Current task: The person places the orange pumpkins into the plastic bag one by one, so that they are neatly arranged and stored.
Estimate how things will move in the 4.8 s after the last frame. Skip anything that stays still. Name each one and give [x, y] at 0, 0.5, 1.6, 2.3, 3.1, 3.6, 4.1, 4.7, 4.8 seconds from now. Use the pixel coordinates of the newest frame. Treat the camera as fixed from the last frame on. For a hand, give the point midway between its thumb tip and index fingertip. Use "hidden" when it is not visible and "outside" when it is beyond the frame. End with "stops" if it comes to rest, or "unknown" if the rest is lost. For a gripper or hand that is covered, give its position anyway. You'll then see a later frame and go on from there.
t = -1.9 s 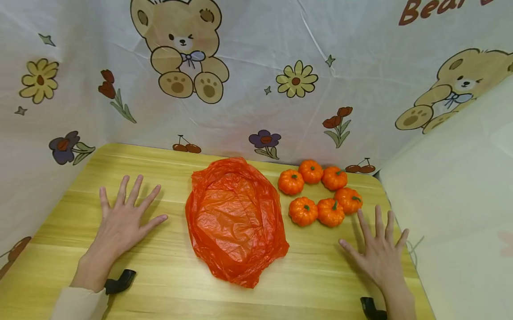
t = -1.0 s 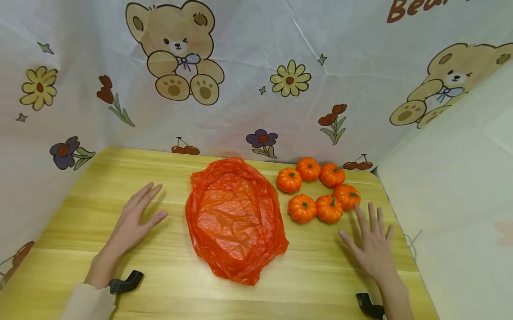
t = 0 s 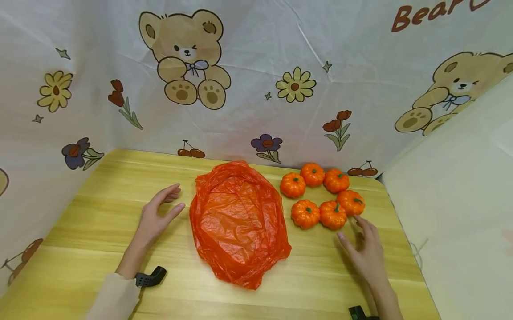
small orange pumpkin: [333, 215] [333, 215] [333, 215] [333, 215] [328, 212] [334, 211] [330, 197] [309, 183] [304, 181]
left hand: [182, 196] [206, 200] stops
right hand: [350, 226] [349, 227] [339, 223] [342, 222] [334, 213] [340, 211] [337, 199] [315, 185] [310, 182]

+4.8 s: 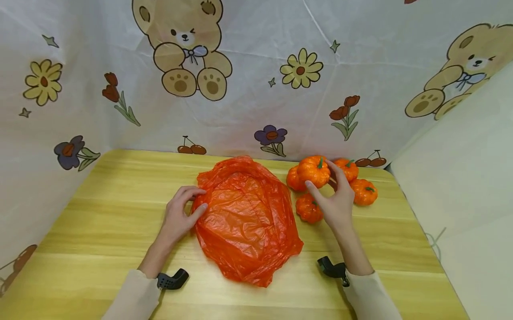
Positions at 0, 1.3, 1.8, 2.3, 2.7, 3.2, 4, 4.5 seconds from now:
small orange pumpkin: [313, 172] [252, 170] [232, 187] [226, 194] stops
right hand: [320, 172] [257, 168] [236, 186] [229, 193] [227, 194] [226, 193] [232, 190] [252, 188]

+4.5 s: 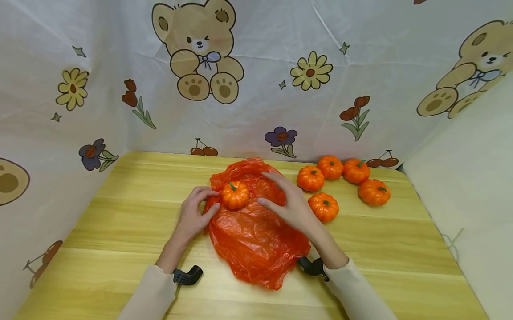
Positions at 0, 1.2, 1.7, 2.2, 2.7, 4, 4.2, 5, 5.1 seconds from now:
small orange pumpkin: [325, 207] [325, 207] [325, 207] [325, 207] [322, 208] [318, 197] [314, 193] [277, 181] [272, 181]
right hand: [263, 187] [344, 188] [354, 192] [332, 205] [328, 207] [323, 197] [318, 194] [281, 181] [275, 181]

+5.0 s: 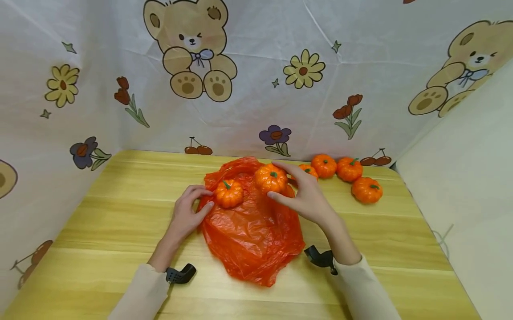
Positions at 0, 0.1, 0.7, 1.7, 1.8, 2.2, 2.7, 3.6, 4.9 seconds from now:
small orange pumpkin: [270, 179] [265, 179] [243, 187] [227, 215] [227, 218] [224, 222] stops
right hand: [274, 179] [268, 179] [246, 187] [229, 216] [228, 218] [225, 223] [227, 223] [283, 192] [373, 174]

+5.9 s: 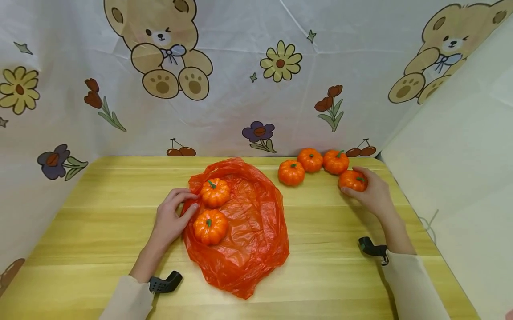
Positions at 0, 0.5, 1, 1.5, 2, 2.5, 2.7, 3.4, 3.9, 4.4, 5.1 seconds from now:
small orange pumpkin: [353, 182] [354, 177] [344, 171] [323, 176] [303, 185] [275, 205] [267, 213] [245, 240] [240, 247] [240, 247] [233, 250]
right hand: [352, 178] [354, 173] [343, 167] [323, 173] [302, 184] [271, 205] [262, 212] [239, 243] [236, 249] [245, 239] [246, 237]

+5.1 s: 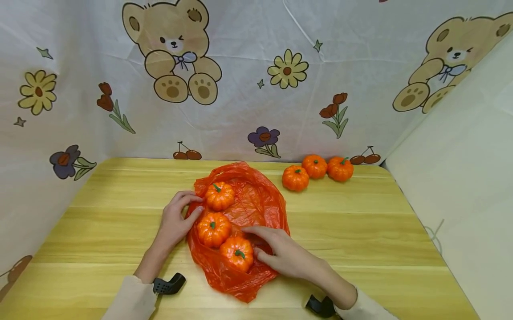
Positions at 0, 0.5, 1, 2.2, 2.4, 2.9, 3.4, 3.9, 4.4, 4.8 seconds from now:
right hand: [251, 241] [268, 212] [302, 174] [350, 160] [346, 165] [344, 169] stops

